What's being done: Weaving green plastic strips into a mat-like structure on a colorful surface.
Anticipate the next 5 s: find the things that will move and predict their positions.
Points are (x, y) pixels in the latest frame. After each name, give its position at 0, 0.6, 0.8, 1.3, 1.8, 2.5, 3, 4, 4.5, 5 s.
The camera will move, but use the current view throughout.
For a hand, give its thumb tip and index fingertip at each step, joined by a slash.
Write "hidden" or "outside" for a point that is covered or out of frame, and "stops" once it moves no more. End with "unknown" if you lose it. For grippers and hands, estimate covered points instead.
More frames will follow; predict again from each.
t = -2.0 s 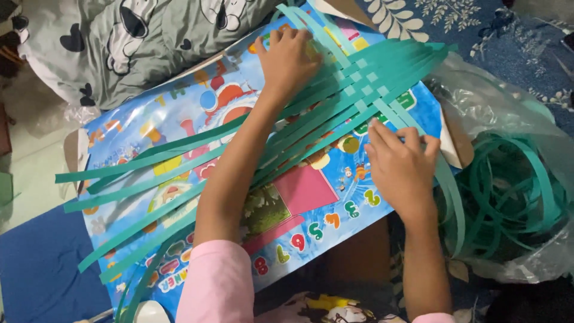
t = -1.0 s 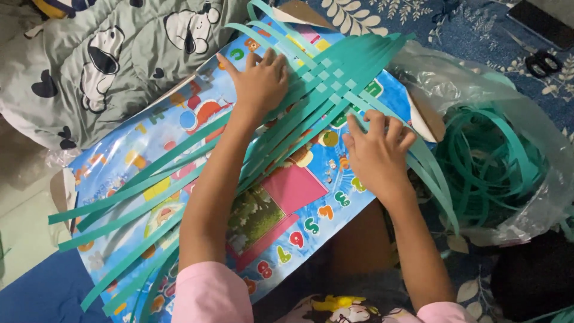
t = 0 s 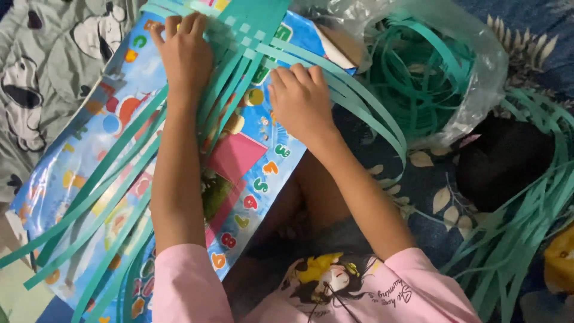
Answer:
left hand: (201, 33)/(203, 14) (192, 32)/(200, 17) (190, 30)/(196, 17) (191, 34)/(191, 15) (193, 35)/(188, 11) (191, 33)/(191, 15) (201, 33)/(201, 17) (226, 36)/(233, 28) (243, 30)/(241, 23) (227, 42)/(224, 13)
right hand: (274, 78)/(276, 68) (274, 84)/(277, 70) (273, 84)/(277, 70) (275, 83)/(279, 69) (275, 82)/(280, 67) (277, 80)/(280, 67) (276, 81)/(279, 66) (326, 126)/(320, 112) (324, 175)/(316, 169) (271, 114)/(276, 112)

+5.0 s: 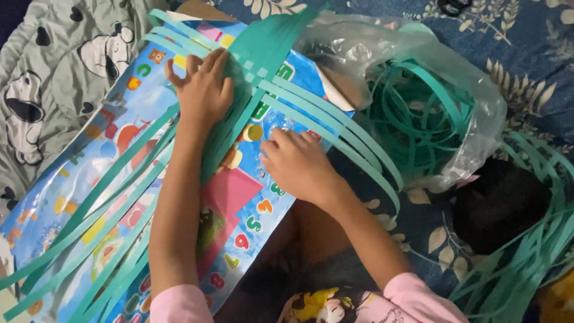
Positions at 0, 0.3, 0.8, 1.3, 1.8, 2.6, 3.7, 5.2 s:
light green plastic strip: (278, 82) (278, 82) (280, 80) (285, 86) (286, 86) (289, 84) stops
left hand: (226, 77)/(224, 51) (224, 72)/(222, 49) (221, 59)/(215, 47) (216, 46)/(209, 42) (211, 40)/(207, 40) (229, 42)/(223, 47) (218, 42)/(211, 43) (213, 43)/(204, 47)
right hand: (263, 151)/(268, 150) (264, 124)/(265, 120) (268, 124)/(266, 120) (268, 124)/(267, 120) (267, 124)/(265, 118) (268, 123)/(266, 117) (270, 124)/(267, 116) (269, 128)/(266, 123)

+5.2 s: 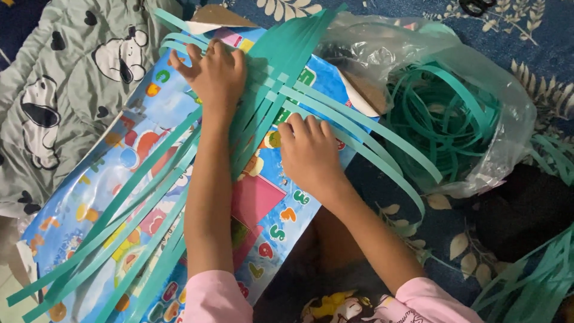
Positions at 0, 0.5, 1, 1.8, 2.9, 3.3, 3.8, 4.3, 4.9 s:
light green plastic strip: (288, 105) (288, 105) (288, 105) (288, 105) (285, 102) (282, 100) (280, 95) (278, 103) (278, 103)
left hand: (232, 49)/(222, 53) (239, 58)/(230, 40) (210, 81)/(211, 69) (195, 89)/(203, 64) (204, 52)/(179, 61) (193, 43)/(168, 53) (194, 55)/(181, 58) (222, 73)/(191, 81) (207, 65)/(180, 63)
right hand: (290, 137)/(287, 132) (288, 134)/(288, 132) (288, 137)/(285, 133) (290, 135)/(287, 132) (285, 142)/(281, 137) (289, 144)/(284, 138) (287, 144)/(281, 139) stops

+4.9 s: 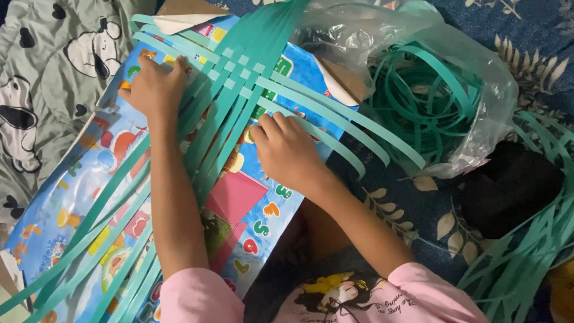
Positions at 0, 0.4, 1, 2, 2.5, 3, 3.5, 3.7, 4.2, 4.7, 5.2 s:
light green plastic strip: (251, 96) (254, 95) (259, 95) (259, 95) (260, 102) (267, 105) (274, 110) (275, 115) (286, 123) (301, 139) (319, 169)
left hand: (179, 58)/(152, 58) (180, 61)/(148, 56) (172, 60)/(160, 68) (368, 181)/(357, 166) (379, 177)/(372, 172) (378, 177)/(373, 175) (378, 178)/(371, 175) (377, 178)/(372, 176) (378, 178)/(372, 176) (378, 180)/(374, 176) (363, 186)/(361, 172)
right hand: (262, 139)/(258, 135) (269, 136)/(262, 126) (356, 192)/(370, 188) (390, 165)/(387, 158) (386, 166)/(383, 166) (382, 168)/(378, 166) (382, 167)/(380, 166) (385, 166)/(381, 166) (387, 168)/(381, 159) (390, 171)/(383, 159) (443, 167)/(434, 160)

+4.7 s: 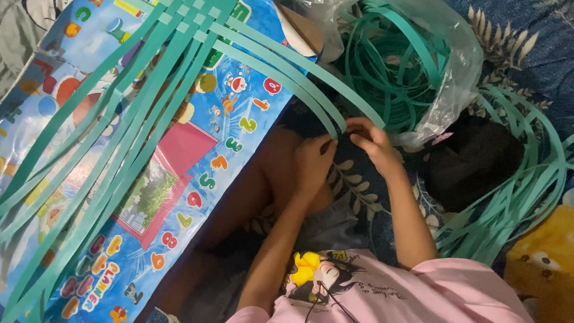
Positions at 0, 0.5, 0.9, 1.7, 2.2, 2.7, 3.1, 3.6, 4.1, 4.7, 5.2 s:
light green plastic strip: (242, 29) (242, 29) (242, 29) (248, 33) (248, 31) (255, 34) stops
light green plastic strip: (210, 41) (204, 58) stops
left hand: (334, 139)/(332, 136) (319, 146)/(320, 132) (316, 144)/(322, 131) (324, 152)/(322, 135) (302, 105)/(280, 73) (221, 25)/outside (222, 36)/(227, 14) (223, 45)/(219, 11) stops
right hand: (349, 133)/(344, 121) (400, 128)/(392, 120) (376, 112)/(382, 94) (355, 116)/(356, 114) (380, 115)/(376, 111) (398, 106)/(391, 105) (394, 110)/(388, 106) (405, 112)/(400, 103) (393, 119)/(387, 113) (352, 124)/(353, 121) (352, 128)/(354, 127)

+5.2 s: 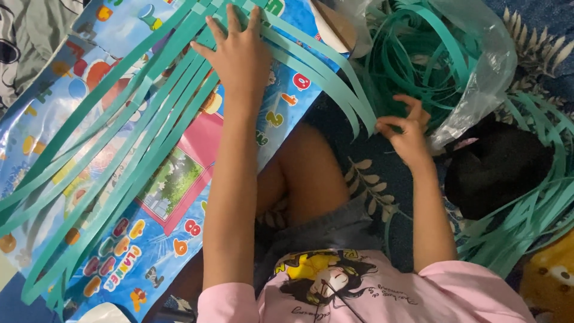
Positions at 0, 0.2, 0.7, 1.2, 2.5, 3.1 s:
light green plastic strip: (289, 30) (288, 28) (302, 42) stops
black fabric cap: (498, 169) (498, 169) (498, 169) (498, 169) (540, 232) (536, 238)
left hand: (255, 37)/(255, 4) (255, 38)/(255, 4) (257, 39)/(255, 4) (260, 40)/(262, 9) (275, 39)/(287, 10) (290, 55)/(298, 27)
right hand: (376, 128)/(377, 126) (379, 131)/(379, 129) (407, 133)/(401, 105) (408, 133)/(414, 101) (478, 239)/(525, 271) (460, 177)/(470, 163)

